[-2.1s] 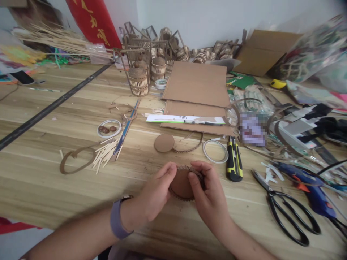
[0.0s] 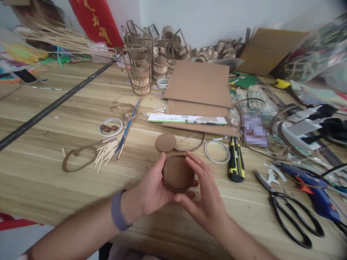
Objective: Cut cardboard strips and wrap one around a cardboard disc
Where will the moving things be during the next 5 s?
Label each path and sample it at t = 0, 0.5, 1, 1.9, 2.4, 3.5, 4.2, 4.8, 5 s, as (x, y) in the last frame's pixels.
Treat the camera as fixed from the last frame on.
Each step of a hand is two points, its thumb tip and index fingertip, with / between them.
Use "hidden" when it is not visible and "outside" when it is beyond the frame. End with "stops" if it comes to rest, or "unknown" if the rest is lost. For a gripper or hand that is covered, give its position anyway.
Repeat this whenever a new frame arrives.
cardboard disc with corrugated rim: (178, 173) (178, 179) (178, 181) (174, 181) (178, 180) (178, 189) (176, 187) (177, 192) (178, 195)
left hand: (166, 153)/(190, 161) (172, 158)/(187, 167) unknown
right hand: (176, 190)/(184, 159) (171, 193)/(181, 160) (173, 192)/(182, 160) (169, 191)/(179, 164) (185, 181)/(188, 158) (193, 180)/(187, 173) (183, 186)/(187, 167) (193, 173)/(189, 162) (191, 177)/(188, 165)

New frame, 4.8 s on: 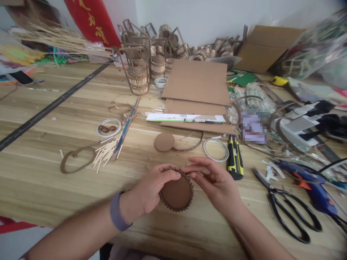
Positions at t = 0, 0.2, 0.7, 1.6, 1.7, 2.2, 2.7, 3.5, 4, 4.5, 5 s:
cardboard disc with corrugated rim: (176, 191) (176, 194) (176, 192) (177, 196) (177, 196) (177, 196) (177, 192) (178, 192) (178, 183) (177, 187) (178, 191)
left hand: (182, 176)/(183, 172) (183, 178)/(183, 174) (184, 179)/(182, 176) (186, 184)/(184, 178) (186, 184)/(185, 179) (186, 184)/(185, 179) (183, 175)/(183, 175) (185, 176)/(184, 174) (184, 171)/(184, 167) (184, 171)/(184, 171) (187, 176)/(189, 174)
right hand: (191, 172)/(187, 161) (190, 176)/(187, 164) (193, 178)/(184, 175) (193, 178)/(189, 175) (193, 178)/(189, 172) (191, 179)/(190, 173) (192, 175)/(190, 173) (191, 174)/(186, 167) (190, 175)/(188, 162) (186, 181)/(187, 158) (183, 185)/(186, 157)

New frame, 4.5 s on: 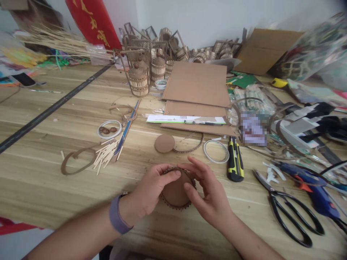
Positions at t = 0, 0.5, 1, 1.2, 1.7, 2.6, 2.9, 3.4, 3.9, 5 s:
cardboard disc with corrugated rim: (177, 189) (178, 193) (179, 196) (178, 192) (185, 180) (137, 140) stops
plain cardboard disc: (164, 144) (164, 144) (164, 144) (164, 144) (164, 144) (164, 144) (165, 141) (154, 134) stops
long narrow cardboard strip: (192, 149) (192, 149) (192, 149) (192, 149) (192, 149) (192, 149) (190, 150) (184, 168) (190, 181) (223, 193)
left hand: (184, 173)/(184, 173) (187, 178)/(189, 176) (189, 182)/(191, 178) (187, 178)/(189, 174) (194, 203)/(185, 156) (165, 156)/(162, 144) (166, 146)/(166, 134) (173, 168)/(172, 171) (154, 173)/(152, 179) (175, 186)/(174, 190)
right hand: (186, 183)/(187, 159) (183, 187)/(186, 159) (182, 188)/(184, 162) (183, 187)/(183, 162) (192, 174)/(193, 152) (193, 167)/(189, 158) (191, 163)/(185, 156) (189, 169)/(180, 171) (201, 180)/(196, 171) (211, 159)/(216, 161)

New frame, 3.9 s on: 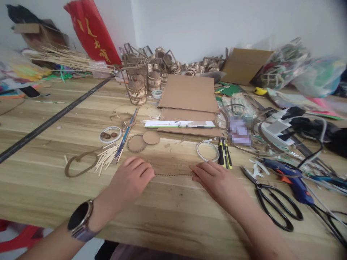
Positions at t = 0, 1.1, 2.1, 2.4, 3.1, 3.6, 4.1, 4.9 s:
long narrow cardboard strip: (183, 175) (212, 184) (211, 178) stops
thin white tape roll: (207, 151) (207, 150) (178, 155) (183, 160) stops
left hand: (152, 171)/(150, 177) (171, 183)/(171, 188) (164, 162)/(167, 157) (165, 167)/(169, 170) (165, 164)/(171, 157) (164, 165)/(167, 166) (166, 165)/(166, 167) (166, 169)/(165, 169)
right hand: (194, 176)/(190, 169) (204, 158)/(208, 160) (179, 172)/(172, 168) (183, 165)/(177, 160) (182, 165)/(175, 160) (181, 166)/(174, 161) (181, 167)/(175, 161) (181, 169)/(171, 163)

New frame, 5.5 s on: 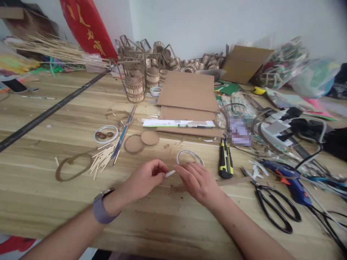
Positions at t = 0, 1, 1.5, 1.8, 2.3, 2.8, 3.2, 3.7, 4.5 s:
long narrow cardboard strip: (216, 183) (216, 183) (216, 183) (216, 183) (216, 183) (216, 191) (217, 190) (222, 190) (219, 186)
thin white tape roll: (190, 162) (191, 161) (188, 161) (197, 157) (196, 157) (213, 185) (202, 207) (194, 205) (193, 205)
left hand: (164, 176)/(166, 174) (160, 170)/(163, 170) (158, 166)/(159, 168) (150, 160)/(151, 161) (174, 189)/(172, 179) (173, 186)/(173, 192) (164, 182)/(174, 175) (160, 183)/(171, 178) (159, 182)/(166, 187)
right hand: (182, 173)/(172, 166) (181, 178)/(171, 173) (178, 181)/(170, 177) (187, 172)/(179, 168) (188, 168)/(181, 163) (216, 163)/(215, 149) (182, 189)/(181, 174) (178, 184)/(175, 173) (177, 184)/(173, 175)

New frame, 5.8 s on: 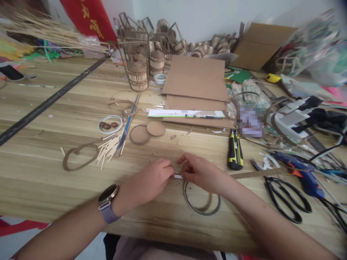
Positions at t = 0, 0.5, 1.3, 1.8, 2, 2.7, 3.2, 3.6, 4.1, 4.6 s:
thin white tape roll: (202, 197) (202, 197) (202, 196) (202, 196) (203, 196) (229, 199) (239, 196) stops
left hand: (169, 174)/(171, 182) (167, 174)/(170, 182) (169, 175)/(170, 183) (175, 178)/(176, 183) (176, 178)/(176, 183) (176, 174)/(176, 183) (174, 175)/(179, 181) (175, 176)/(183, 180) stops
right hand: (186, 176)/(178, 167) (186, 174)/(177, 166) (186, 174)/(177, 166) (186, 174)/(177, 167) (187, 169)/(180, 169) (205, 174)/(201, 170) (214, 177)/(209, 165) (214, 177)/(210, 169) stops

